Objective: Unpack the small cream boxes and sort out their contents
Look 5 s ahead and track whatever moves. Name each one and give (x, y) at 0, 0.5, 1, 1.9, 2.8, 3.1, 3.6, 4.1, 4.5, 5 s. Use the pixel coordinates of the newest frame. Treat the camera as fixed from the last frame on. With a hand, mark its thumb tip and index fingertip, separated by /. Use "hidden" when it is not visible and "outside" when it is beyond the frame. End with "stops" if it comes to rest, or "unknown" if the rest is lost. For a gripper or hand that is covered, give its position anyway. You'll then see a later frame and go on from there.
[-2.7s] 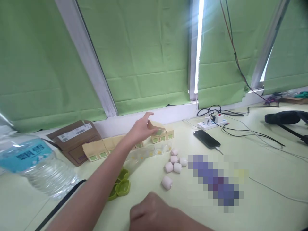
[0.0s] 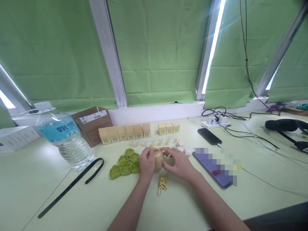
small cream box: (158, 160) (159, 160) (159, 159) (155, 157) (160, 156) (159, 154) (158, 157) (157, 148) (160, 146) (162, 154)
green plastic base: hidden hidden hidden hidden hidden (164, 158) (167, 152) (177, 149) (173, 155) (172, 156)
clear plastic cover: hidden hidden hidden hidden hidden hidden hidden (172, 154) (172, 164) (172, 165)
left hand: (153, 149)/(158, 151) (154, 149)/(158, 152) (153, 148)/(157, 151) (147, 148)/(152, 150) (151, 148)/(156, 151) (150, 147)/(156, 149) (151, 146)/(156, 149) (152, 145)/(152, 142) (160, 149)/(153, 144) (160, 149)/(158, 152)
right hand: (163, 163)/(159, 150) (168, 152)/(163, 146) (170, 152)/(164, 155) (166, 155)/(160, 152) (166, 159)/(160, 157) (167, 150)/(165, 153) (173, 146)/(171, 149) (185, 143)/(180, 146) (178, 146)/(173, 152) (175, 146)/(170, 144)

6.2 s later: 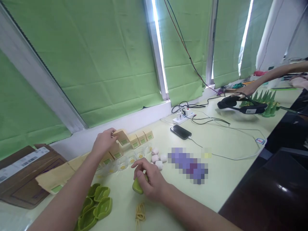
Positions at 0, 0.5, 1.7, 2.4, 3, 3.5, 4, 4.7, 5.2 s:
small cream box: (122, 137) (124, 144) (123, 147) stops
green plastic base: (138, 186) (138, 187) (142, 180) (124, 174) (129, 176) (130, 174) (126, 177) (116, 183) (126, 186)
clear plastic cover: hidden hidden hidden (126, 181) (132, 177) (133, 179) (132, 178) (132, 179) (134, 177)
pale pink rounded piece: hidden hidden hidden (129, 177) (134, 175) (135, 176) (133, 176) (122, 181) (124, 185)
left hand: (117, 136)/(117, 134) (120, 141)/(120, 137) (135, 179)/(135, 172) (121, 175)/(122, 170) (123, 173)/(127, 180) (123, 173)/(127, 178) (120, 174)/(125, 179) (114, 178)/(118, 176) (124, 173)/(131, 173)
right hand: (138, 174)/(133, 168) (138, 175)/(133, 172) (142, 166)/(140, 171) (131, 179)/(132, 166) (132, 178)/(135, 168) (130, 183)/(134, 169) (130, 182)/(134, 170) (132, 184)/(133, 167) (131, 186)/(134, 164)

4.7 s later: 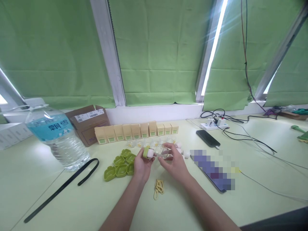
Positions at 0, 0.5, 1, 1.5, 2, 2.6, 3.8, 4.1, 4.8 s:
green plastic base: (146, 152) (156, 158) (152, 156) (160, 157) (158, 155) (159, 154) (157, 153) (156, 150) (157, 153)
clear plastic cover: (165, 153) (166, 153) (160, 150) (155, 147) (127, 138) (125, 140) (125, 145) stops
pale pink rounded piece: (151, 153) (152, 157) (154, 160) (162, 161) (162, 159) (162, 158) (162, 153) stops
left hand: (146, 148)/(148, 148) (158, 147)/(159, 150) (153, 147)/(152, 149) (158, 147)/(158, 146) (130, 135)/(128, 135) (126, 139)/(128, 139) (160, 151)/(160, 150) (159, 152)/(156, 146) (161, 155)/(160, 148)
right hand: (160, 158)/(163, 146) (158, 160)/(164, 144) (157, 161)/(161, 151) (158, 164)/(159, 153) (158, 162)/(159, 151) (157, 163)/(158, 149) (159, 159)/(159, 148) (164, 151)/(161, 147) (164, 153)/(161, 148)

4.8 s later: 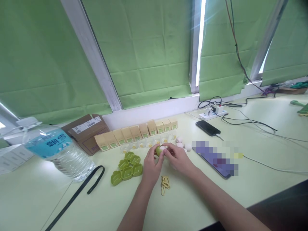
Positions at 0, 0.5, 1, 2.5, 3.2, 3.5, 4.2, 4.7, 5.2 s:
pale pink rounded piece: (163, 149) (164, 150) (165, 150) (166, 151) (165, 150) (165, 150) (164, 149) (166, 147) (174, 138)
right hand: (164, 150)/(161, 146) (164, 151)/(161, 147) (165, 152)/(161, 149) (166, 155)/(161, 149) (164, 150)/(159, 148) (165, 153)/(159, 150) (163, 151)/(160, 145) (165, 148)/(163, 144) (172, 141)/(174, 133)

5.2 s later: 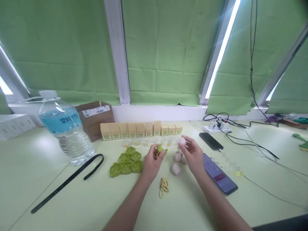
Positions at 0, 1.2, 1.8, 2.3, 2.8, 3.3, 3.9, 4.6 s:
green plastic base: (160, 149) (162, 151) (162, 151) (160, 150) (170, 148) (168, 149) (168, 150) (171, 151)
pale pink rounded piece: (176, 169) (176, 169) (185, 167) (194, 166) stops
yellow cord loop: (158, 155) (160, 157) (160, 157) (163, 155) (166, 152) (165, 153) (165, 156) hidden
left hand: (164, 151)/(161, 146) (167, 154)/(164, 148) (167, 155)/(164, 148) (163, 151)/(162, 145) (166, 154)/(164, 151) (165, 153)/(164, 152) (166, 154)/(165, 153) (171, 158)/(167, 152)
right hand: (181, 144)/(182, 137) (181, 173)/(177, 166) (184, 166)/(177, 162) (164, 154)/(160, 151) (169, 154)/(169, 152) (169, 153)/(167, 150) (169, 154)/(166, 153) (173, 154)/(169, 152)

